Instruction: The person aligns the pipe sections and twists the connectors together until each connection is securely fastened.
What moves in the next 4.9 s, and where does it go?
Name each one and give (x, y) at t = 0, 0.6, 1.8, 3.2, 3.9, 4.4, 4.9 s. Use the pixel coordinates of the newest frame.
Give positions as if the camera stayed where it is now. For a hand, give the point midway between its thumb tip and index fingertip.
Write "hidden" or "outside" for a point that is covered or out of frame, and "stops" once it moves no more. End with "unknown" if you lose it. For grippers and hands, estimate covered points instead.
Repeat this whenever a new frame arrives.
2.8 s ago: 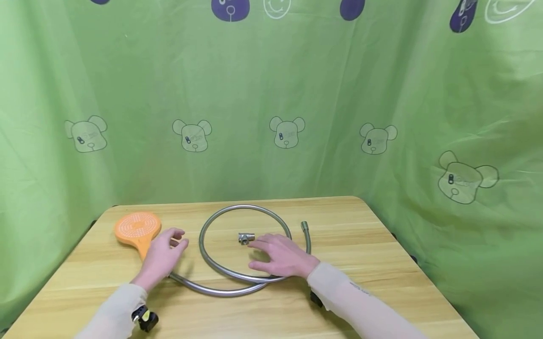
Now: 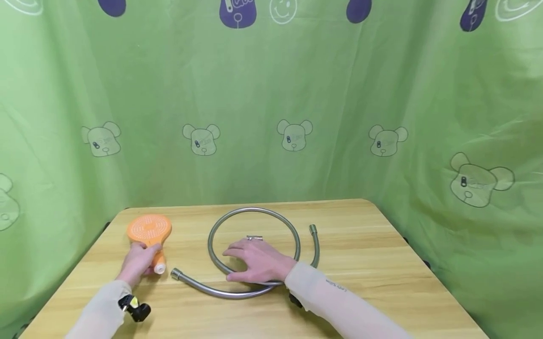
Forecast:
right hand: (239, 264) (228, 267) (215, 278) (211, 284) stops

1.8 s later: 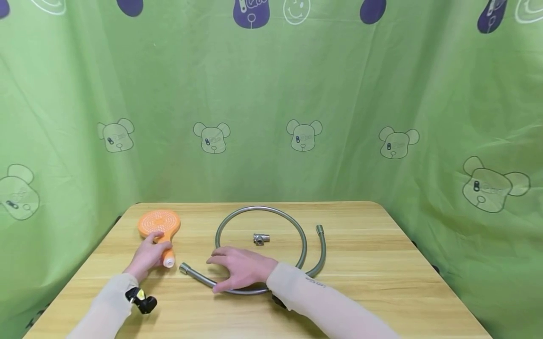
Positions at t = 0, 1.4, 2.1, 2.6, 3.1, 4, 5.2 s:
orange shower head: (161, 231) (161, 231) (161, 230) (160, 230) (161, 230) (155, 229) (146, 222)
right hand: (224, 274) (219, 280) (218, 282) (217, 283) (217, 283) (217, 280) (214, 269)

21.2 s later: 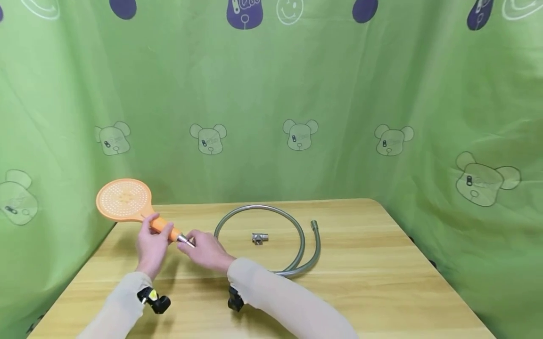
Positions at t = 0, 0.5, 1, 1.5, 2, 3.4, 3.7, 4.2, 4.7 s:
orange shower head: (131, 206) (131, 206) (131, 208) (131, 209) (131, 208) (138, 222) (139, 225) (141, 231) (147, 234)
left hand: (181, 217) (181, 217) (180, 219) (181, 219) (181, 219) (184, 229) (184, 232) (185, 237) (186, 239)
right hand: (197, 244) (199, 243) (197, 246) (199, 246) (199, 246) (217, 240) (225, 238) (237, 237) (245, 236)

